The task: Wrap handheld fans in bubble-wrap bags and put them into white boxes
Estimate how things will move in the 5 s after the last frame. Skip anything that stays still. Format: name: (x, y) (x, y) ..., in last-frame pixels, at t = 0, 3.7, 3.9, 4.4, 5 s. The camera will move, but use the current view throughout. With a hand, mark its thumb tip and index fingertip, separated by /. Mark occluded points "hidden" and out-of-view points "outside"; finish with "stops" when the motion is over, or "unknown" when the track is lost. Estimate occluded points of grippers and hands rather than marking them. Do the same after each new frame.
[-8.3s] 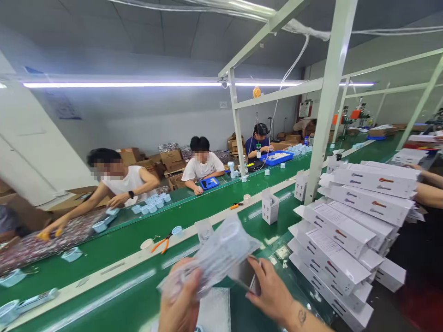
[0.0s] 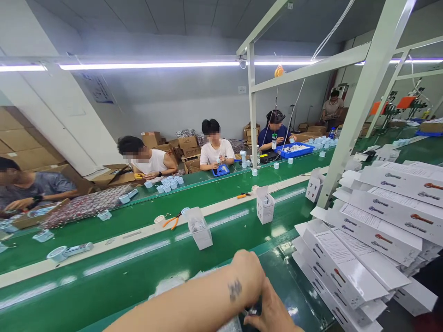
light blue handheld fan: hidden (238, 288) (264, 288) (262, 291) (255, 300)
bubble-wrap bag: hidden hidden hidden (220, 291) (231, 282)
right hand: (249, 322)/(249, 283) (242, 283)/(238, 279) (262, 277)/(261, 277) (264, 280)/(258, 273) (258, 297)/(246, 282)

